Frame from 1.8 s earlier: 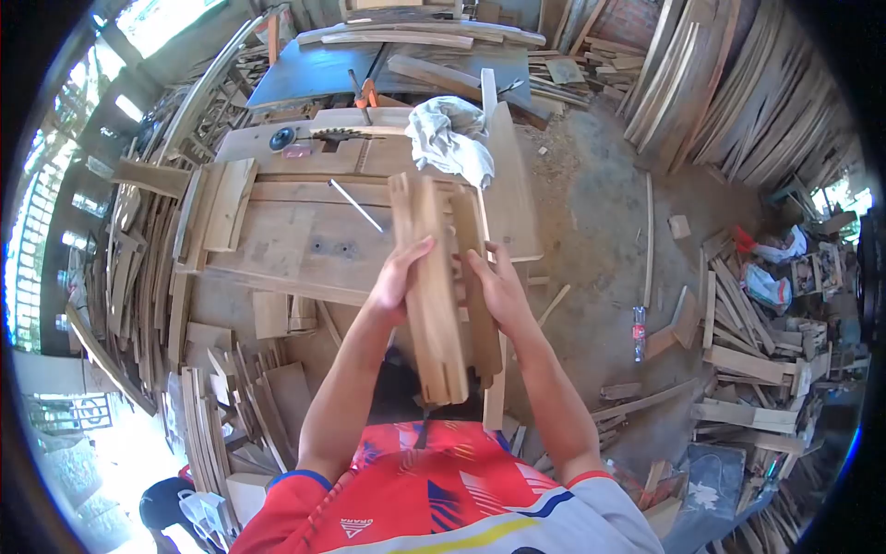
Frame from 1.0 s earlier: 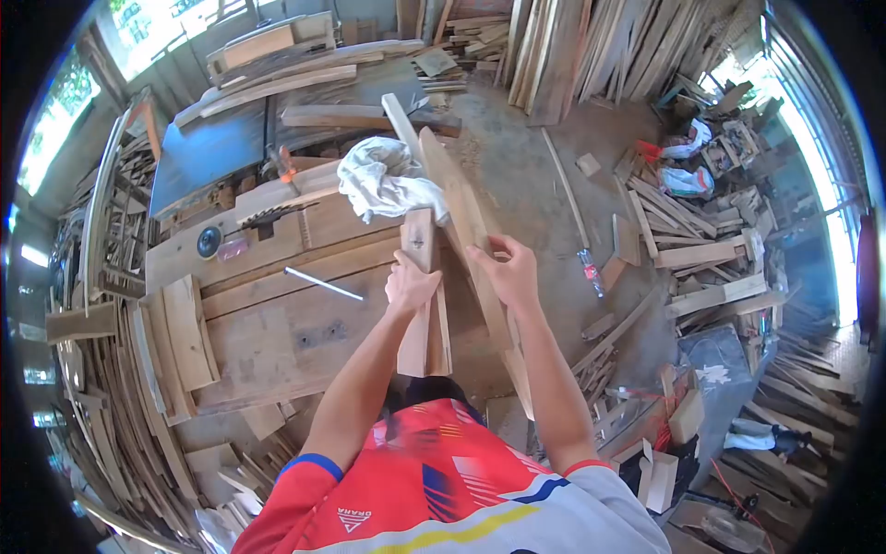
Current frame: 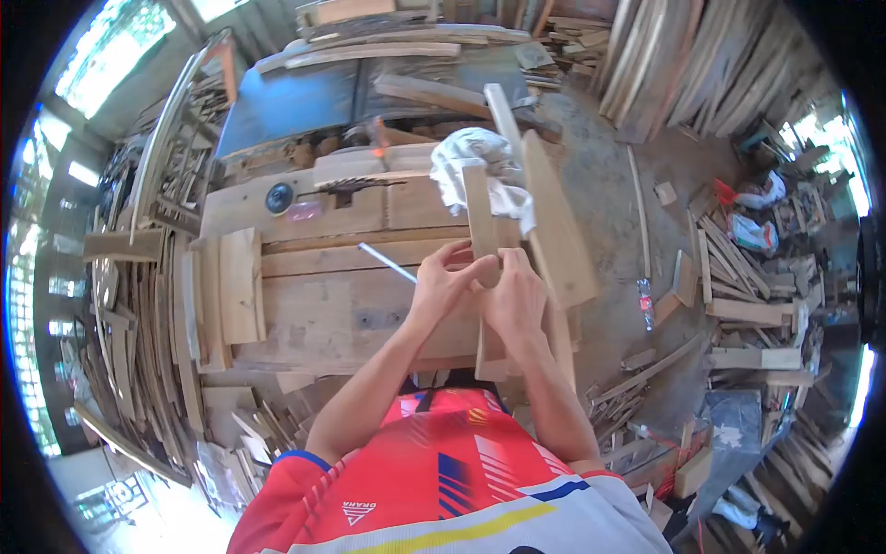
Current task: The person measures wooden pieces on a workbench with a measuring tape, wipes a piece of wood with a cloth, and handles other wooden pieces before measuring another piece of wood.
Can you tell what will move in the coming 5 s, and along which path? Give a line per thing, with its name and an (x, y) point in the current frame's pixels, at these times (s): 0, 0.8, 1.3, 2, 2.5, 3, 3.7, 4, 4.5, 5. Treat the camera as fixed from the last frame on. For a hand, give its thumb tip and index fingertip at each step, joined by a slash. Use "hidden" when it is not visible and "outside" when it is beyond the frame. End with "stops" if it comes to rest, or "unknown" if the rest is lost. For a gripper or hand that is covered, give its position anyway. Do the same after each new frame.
narrow pale wooden piece: (483, 249) (204, 290) stops
wooden piece with a dark knot: (491, 353) (502, 268) (507, 280) (562, 235) (564, 238) (375, 239) (225, 297) (225, 291) (226, 298) (226, 298)
light wooden board with angled end: (502, 287) (502, 287) (502, 287) (502, 287) (502, 287) (502, 287) (507, 290) (508, 288) (558, 237) (563, 237)
left hand: (486, 257)/(475, 246) (206, 291)/(191, 287) (275, 301)/(269, 289) (483, 292)/(485, 283) (588, 240)/(553, 180) (388, 209)/(336, 160) (233, 283)/(214, 251) (231, 278)/(217, 262) (451, 297)/(451, 291) (556, 255)/(544, 254)
right hand: (474, 282)/(500, 256) (459, 305)/(483, 283) (481, 298)/(514, 278) (547, 261)/(577, 238) (555, 281)/(586, 263) (388, 281)/(407, 233) (480, 303)/(508, 281) (487, 302)/(514, 285) (549, 265)/(579, 249) (558, 277)/(597, 245)

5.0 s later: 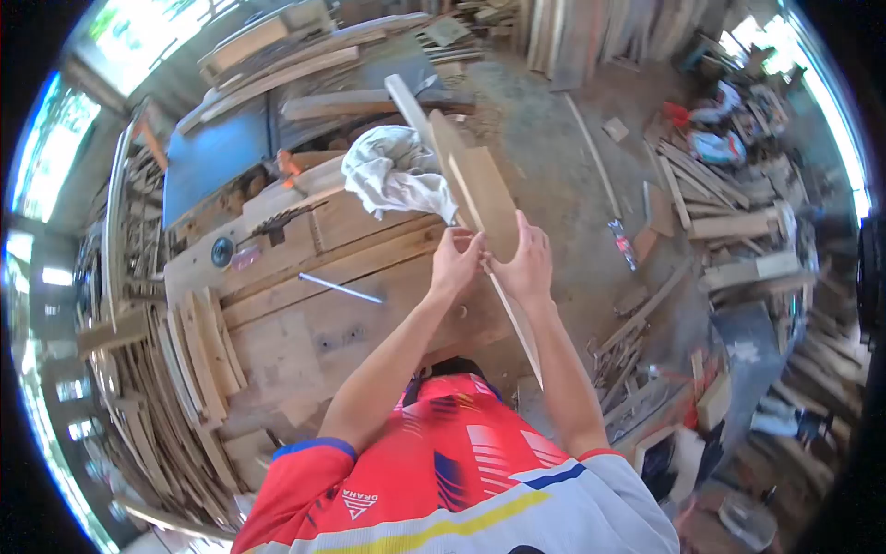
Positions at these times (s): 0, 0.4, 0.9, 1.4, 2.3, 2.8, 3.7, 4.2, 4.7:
light wooden board with angled end: (487, 211) (384, 224) (200, 356) (182, 346) (192, 355) (192, 355) (192, 355) (190, 355) (188, 345)
white cloth: (393, 172) (393, 172) (393, 172) (393, 172) (393, 172) (376, 171) (378, 200) (388, 181) (388, 181)
strip of measuring tape: (341, 288) (341, 288) (341, 288) (341, 288) (359, 267) (354, 276) (354, 276) (315, 281) (313, 284)
left hand: (481, 233)/(472, 234) (393, 279)/(379, 257) (195, 369)/(190, 360) (201, 357)/(174, 340) (282, 354)/(263, 344) (297, 357)/(294, 351) (312, 283)/(313, 273) (189, 393)/(186, 388) (196, 353)/(167, 346)
right hand: (489, 254)/(522, 210) (381, 301)/(409, 245) (238, 385)/(226, 346) (304, 354)/(312, 326) (389, 273)/(395, 266) (379, 165)/(373, 146) (371, 188)/(359, 152) (343, 270)/(343, 259) (336, 284)/(338, 283)

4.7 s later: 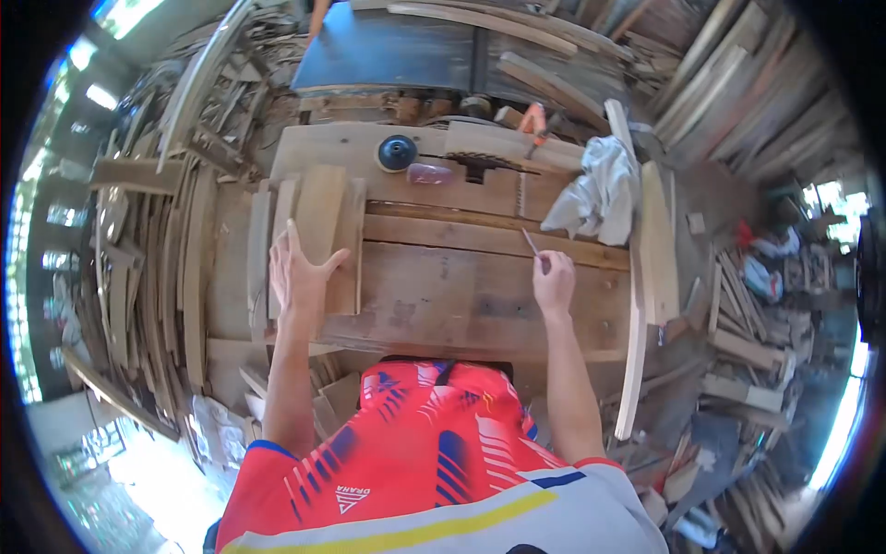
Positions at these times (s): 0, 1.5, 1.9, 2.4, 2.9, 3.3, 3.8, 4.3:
light wooden board with angled end: (317, 235) (502, 296) stops
strip of measuring tape: (534, 249) (575, 290) (575, 288) (566, 289) (564, 287) (557, 285) (554, 284) (536, 291)
left hand: (332, 251)/(285, 223) (540, 297)/(539, 259) (535, 288)/(538, 277) (525, 290)/(527, 279) (519, 288)/(514, 275) (505, 284)/(493, 271) (501, 283)/(487, 270) (482, 289)/(471, 283)
right hand: (539, 257)/(541, 257) (562, 293)/(565, 288) (589, 292)/(596, 273) (587, 290)/(589, 281) (586, 287)/(587, 280) (585, 287)/(585, 279) (584, 286)/(584, 280) (567, 291)/(570, 288)

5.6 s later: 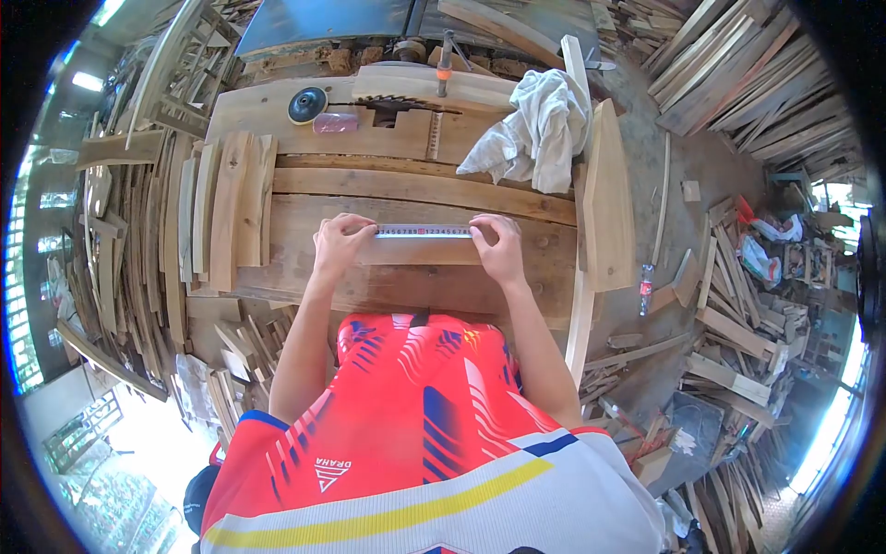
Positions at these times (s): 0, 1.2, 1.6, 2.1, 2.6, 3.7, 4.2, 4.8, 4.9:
strip of measuring tape: (422, 231) (357, 236) (358, 236) (355, 237) (356, 234) (324, 243) (302, 253) (318, 253) (321, 253)
left hand: (372, 228)/(369, 223) (312, 247)/(312, 246) (316, 244)/(317, 244) (318, 242)/(318, 245) (323, 239)/(322, 238) (289, 222)/(285, 207) (307, 246)/(309, 239) (315, 242)/(319, 239) (319, 242)/(322, 240)
right hand: (473, 230)/(474, 226) (397, 217)/(399, 212) (387, 222)/(391, 219) (364, 238)/(365, 230) (365, 236)/(366, 231) (333, 266)/(344, 260) (309, 276)/(315, 264) (345, 265)/(352, 229) (345, 266)/(352, 229)

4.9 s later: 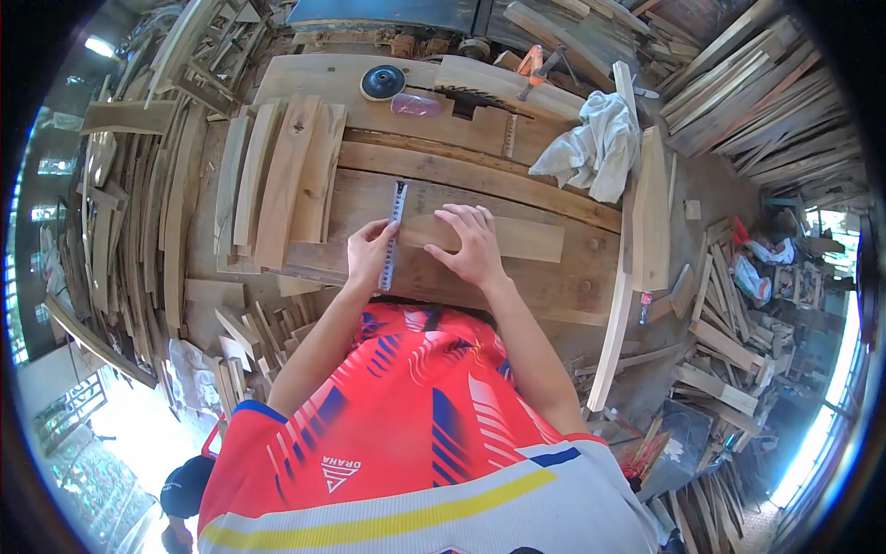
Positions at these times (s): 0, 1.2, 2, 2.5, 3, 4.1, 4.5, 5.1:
strip of measuring tape: (393, 235) (395, 234) (441, 256) (440, 256) (440, 256) (448, 255) stops
left hand: (395, 223)/(393, 222) (396, 223)/(390, 224) (434, 257)/(435, 246) (390, 244)/(389, 243) (398, 244)/(392, 242) stops
right hand: (429, 249)/(441, 213) (431, 250)/(443, 214) (455, 257)/(457, 246) (480, 262)/(484, 271) (478, 258)/(483, 268) (498, 257)/(489, 267) stops

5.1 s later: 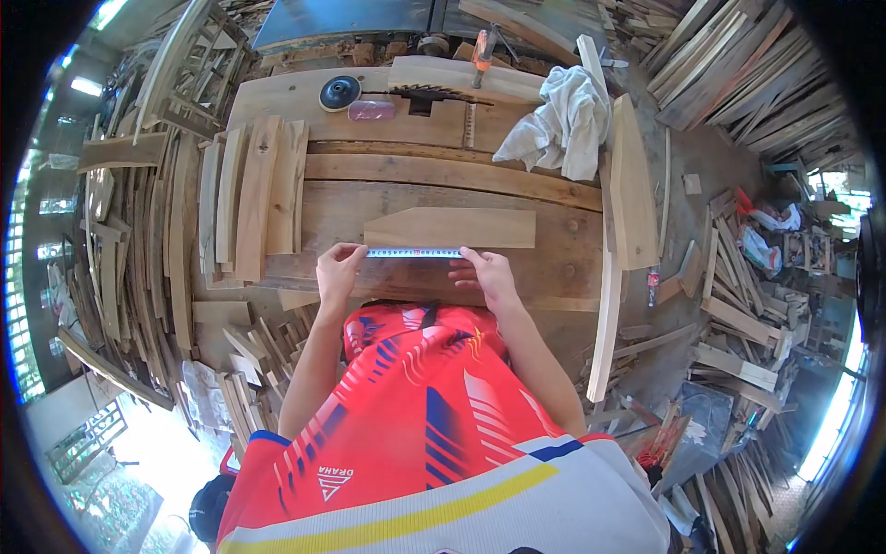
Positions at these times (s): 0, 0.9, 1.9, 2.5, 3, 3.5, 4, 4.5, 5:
strip of measuring tape: (415, 252) (490, 261) (488, 253) (487, 252) (491, 254) (544, 241) (540, 247) (537, 253) (548, 233)
left hand: (363, 246)/(361, 247) (439, 256)/(434, 257) (438, 247)/(423, 248) (437, 245)/(417, 249) (439, 248)/(421, 247) (536, 203)/(527, 191) (534, 244)/(539, 214) (529, 242)/(531, 220) (451, 268)/(448, 255)
right hand: (464, 248)/(458, 255) (538, 257)/(538, 256) (536, 250)/(531, 248) (535, 249)/(532, 247) (539, 252)/(535, 249) (551, 270)/(543, 272) (543, 279)/(537, 281) (543, 280)/(539, 283) (548, 259)/(550, 256)

